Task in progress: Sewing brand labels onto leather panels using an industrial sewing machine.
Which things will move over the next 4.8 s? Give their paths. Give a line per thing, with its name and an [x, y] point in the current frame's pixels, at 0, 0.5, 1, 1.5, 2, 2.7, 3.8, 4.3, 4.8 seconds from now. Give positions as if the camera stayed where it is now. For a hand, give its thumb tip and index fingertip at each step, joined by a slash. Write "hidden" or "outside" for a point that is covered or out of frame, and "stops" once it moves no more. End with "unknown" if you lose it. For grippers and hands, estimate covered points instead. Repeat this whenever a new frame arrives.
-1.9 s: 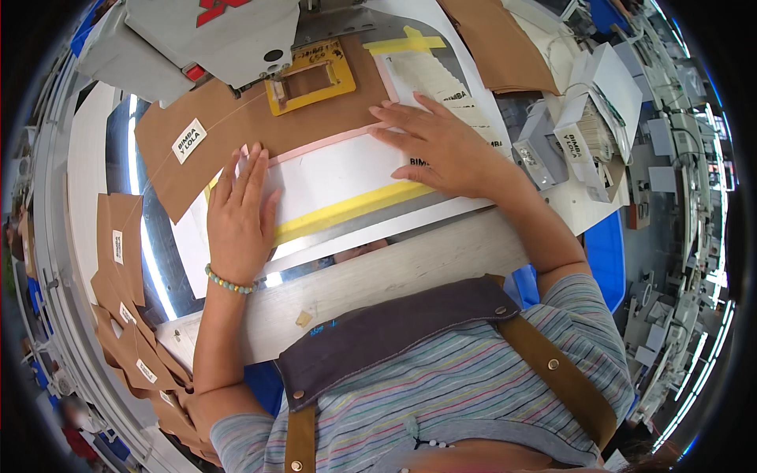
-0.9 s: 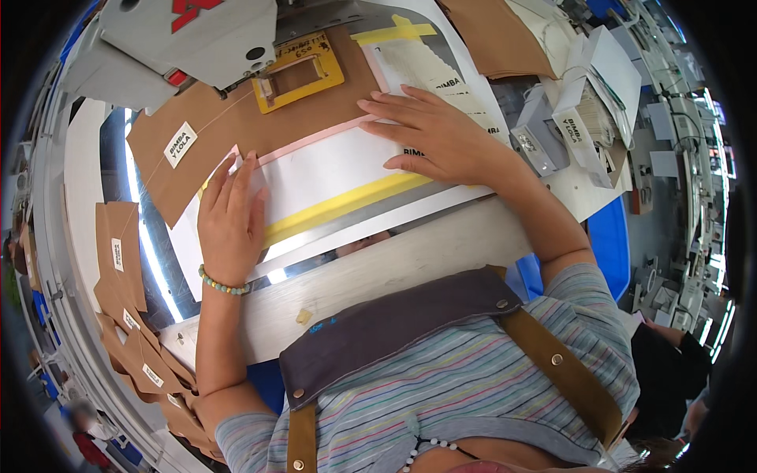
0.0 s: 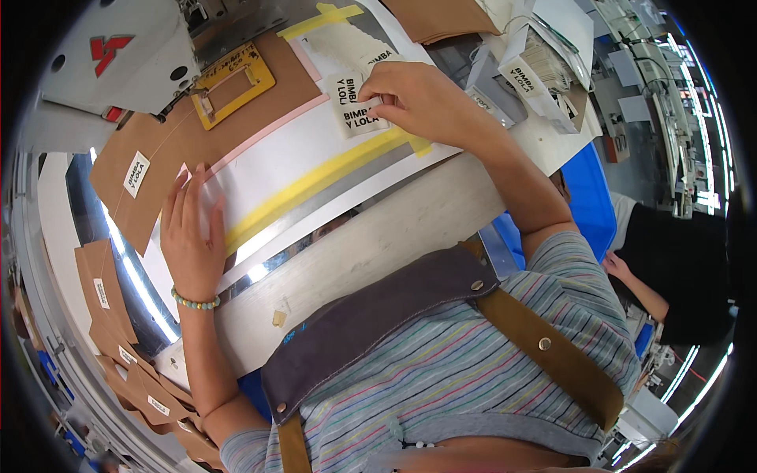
white brand label: [344, 91] [343, 94] [314, 101] [313, 175] [292, 149] [250, 67] [237, 92] stops
small stack of white brand labels: [362, 116] [334, 129] stops
left hand: [214, 199]/[202, 163] [282, 180]/[280, 143] [278, 142]/[278, 115] [241, 137]/[246, 132] [290, 162]/[281, 144] [216, 133]/[206, 120] [237, 139]/[223, 103] [239, 138]/[223, 101] [239, 137]/[224, 107]
right hand: [372, 114]/[366, 99] [358, 98]/[347, 91] [321, 81]/[313, 75] [299, 104]/[305, 90] [291, 137]/[284, 129] [263, 59]/[264, 52] [248, 74]/[244, 72] [281, 77]/[258, 81] [278, 75]/[260, 78]

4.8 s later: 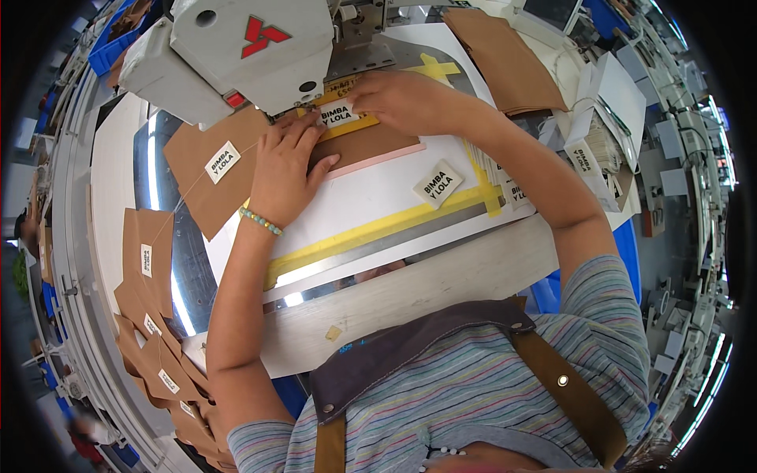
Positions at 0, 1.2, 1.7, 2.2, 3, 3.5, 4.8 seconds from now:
white brand label: [337, 115] [321, 119] [315, 112] [327, 100] [305, 121] [303, 124] [293, 115]
left hand: [329, 159]/[321, 127] [301, 168]/[295, 133] [294, 169]/[287, 137] [280, 168]/[277, 137] [294, 156]/[293, 131] [302, 161]/[305, 133] [263, 173]/[250, 135]
right hand: [377, 111]/[359, 109] [354, 121]/[328, 126] [349, 114]/[323, 121] [371, 106]/[348, 109] [486, 72]/[471, 71] [483, 72]/[469, 69] [437, 108]/[426, 94]

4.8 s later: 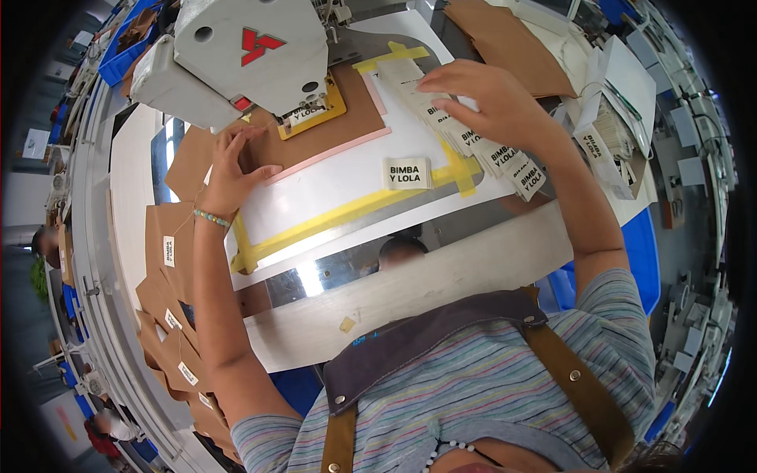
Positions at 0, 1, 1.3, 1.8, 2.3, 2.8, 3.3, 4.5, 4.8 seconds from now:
brown leather panel: [312, 130] [337, 142] [311, 137] [302, 159] [270, 177] [282, 187] [236, 189] stops
brown leather panel with label: [199, 169] [237, 176] [239, 180] [216, 185] [199, 189] [174, 212] stops
white brand label: [304, 114] [318, 136] [309, 149] [299, 167] [261, 185] [272, 194] [231, 200] stops
fanned bunch of white brand labels: [467, 132] [467, 132] [467, 132] [467, 132] [467, 132] [493, 139] [467, 123] [439, 101] [430, 92]
left hand: [277, 171]/[263, 135] [281, 188]/[282, 185] [311, 178]/[307, 177] [255, 203]/[255, 202] [216, 229]/[222, 208] [290, 199]/[272, 154] [241, 205]/[218, 170] [392, 192]/[403, 161] [385, 201]/[394, 173]
right hand: [441, 99]/[429, 86] [417, 132]/[418, 121] [401, 137]/[394, 121] [405, 153]/[396, 143] [556, 135]/[554, 122] [554, 187]/[550, 151] [491, 158]/[500, 136] [428, 123]/[407, 81] [416, 111]/[407, 73]

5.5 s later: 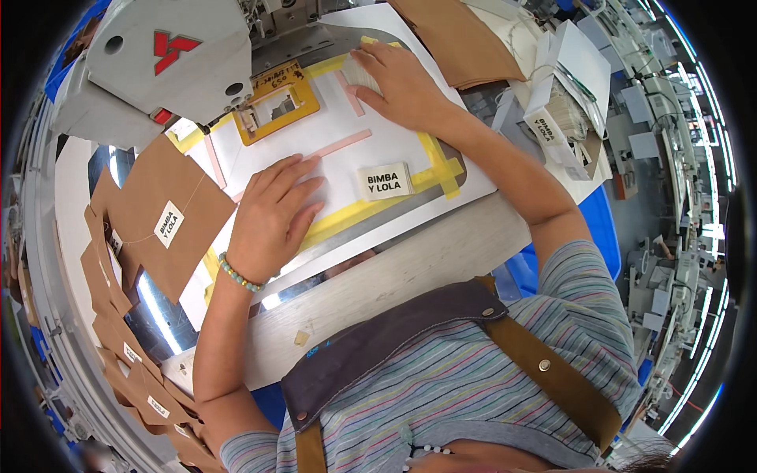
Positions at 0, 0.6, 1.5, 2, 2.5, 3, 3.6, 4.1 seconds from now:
small stack of white brand labels: [384, 181] [384, 181] [384, 181] [397, 140] [413, 103] [389, 106] [389, 106] hidden
fanned bunch of white brand labels: [364, 76] [364, 74] [392, 91] stops
plain brown leather panel: [461, 41] [461, 41] [461, 41] [461, 41] [461, 41] [461, 41] [456, 34] [477, 19]
left hand: [311, 206]/[315, 183] [309, 210]/[317, 184] [310, 206]/[317, 182] [310, 206]/[318, 182] [308, 210]/[317, 182] [310, 210]/[316, 183] [320, 208]/[327, 179] [438, 90]/[455, 44]
right hand: [355, 90]/[354, 54] [364, 83]/[350, 62] [391, 75]/[390, 41] [416, 164]/[406, 133] [417, 124]/[420, 83] [451, 75]/[458, 51] [464, 64]/[458, 61] [454, 63]/[447, 56]

